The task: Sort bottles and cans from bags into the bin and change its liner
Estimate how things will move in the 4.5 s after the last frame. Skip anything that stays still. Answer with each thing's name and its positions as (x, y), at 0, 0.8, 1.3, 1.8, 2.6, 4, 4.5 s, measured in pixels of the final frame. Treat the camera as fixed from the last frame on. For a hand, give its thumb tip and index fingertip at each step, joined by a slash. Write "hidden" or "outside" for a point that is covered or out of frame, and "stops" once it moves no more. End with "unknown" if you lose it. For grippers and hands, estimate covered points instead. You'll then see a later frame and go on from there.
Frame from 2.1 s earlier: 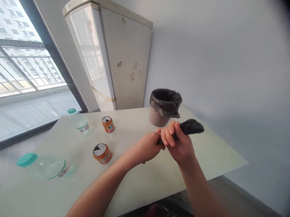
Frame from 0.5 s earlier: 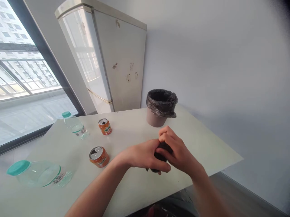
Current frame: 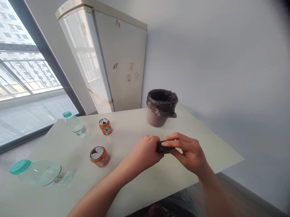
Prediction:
crumpled black plastic bag: (164, 147) (176, 133) (181, 139) (184, 138) (186, 136) stops
left hand: (160, 151)/(158, 152) (164, 143)/(154, 148) (165, 140)/(154, 146) (157, 140)/(149, 145) (136, 144)/(138, 146) (136, 143)/(136, 144) (137, 143)/(137, 143)
right hand: (169, 147)/(164, 145) (182, 130)/(181, 128) (186, 138)/(187, 136) (183, 138)/(182, 137) (136, 144)/(135, 142) (135, 144)/(133, 142) (135, 144)/(132, 142)

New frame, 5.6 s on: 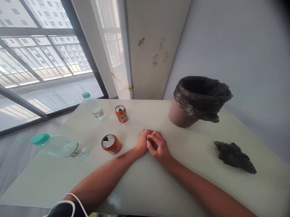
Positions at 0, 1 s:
thin black bin liner: (202, 98) (192, 97)
left hand: (153, 139)/(151, 140) (156, 133)/(153, 143)
right hand: (149, 141)/(148, 142) (194, 103)/(193, 96)

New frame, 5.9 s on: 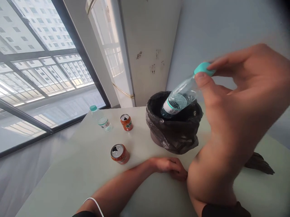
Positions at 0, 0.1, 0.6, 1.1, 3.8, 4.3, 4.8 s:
clear plastic bottle with teal cap: (184, 95) (181, 98) (173, 110) (168, 114) (172, 118) stops
clear plastic bottle with teal cap: (101, 119) (101, 119) (101, 119) (101, 119) (99, 126) (126, 114) (191, 87)
right hand: (206, 76)/(203, 66) (199, 79)/(198, 71) (176, 91)/(176, 93) (169, 108)/(170, 106) (97, 114)/(91, 115) unknown

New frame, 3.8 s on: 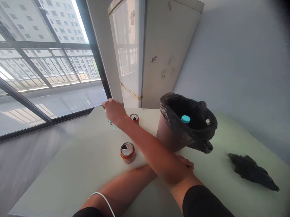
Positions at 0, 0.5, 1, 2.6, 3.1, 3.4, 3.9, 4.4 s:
clear plastic bottle with teal cap: (110, 121) (143, 113) (220, 94) hidden hidden hidden hidden hidden
orange soda can: (128, 153) (128, 153) (128, 153) (128, 153) (126, 148) (145, 136) (185, 110) (183, 106)

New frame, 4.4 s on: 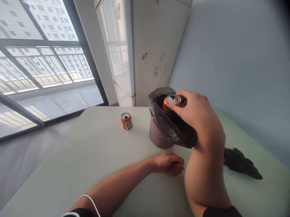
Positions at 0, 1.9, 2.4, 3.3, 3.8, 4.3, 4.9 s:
thin black bin liner: (172, 121) (172, 121) (172, 121) (172, 121) (172, 121) (173, 120) (163, 128)
orange soda can: (171, 104) (178, 120) (178, 120) (178, 120) (178, 120) (178, 120) hidden
orange soda can: (126, 121) (124, 123) (120, 121) (186, 95) (176, 134) stops
right hand: (171, 102)/(174, 99) (130, 120)/(128, 122) (124, 118)/(123, 121) (192, 95)/(188, 97) (193, 106)/(191, 110) (184, 97)/(184, 105) (206, 96)/(218, 104)

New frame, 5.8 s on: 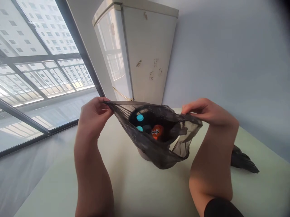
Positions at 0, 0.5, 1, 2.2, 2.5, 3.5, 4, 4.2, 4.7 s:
thin black bin liner: (156, 133) (155, 122) (157, 132) (154, 119) (151, 122) (154, 120) (150, 119) (149, 121) (152, 120)
left hand: (113, 109)/(111, 104) (116, 99)/(116, 104) (118, 97)/(115, 100) (120, 97)/(117, 96) (104, 92)/(108, 98) (154, 112)/(151, 111) (144, 111)/(148, 106) (142, 112)/(150, 108) (153, 111)/(152, 110)
right hand: (183, 115)/(181, 118) (185, 88)/(176, 96) (205, 107)/(189, 111) (183, 86)/(182, 96) (187, 83)/(181, 93) (152, 101)/(154, 103) (146, 117)/(154, 104) (150, 118)/(154, 104) (153, 99)/(154, 103)

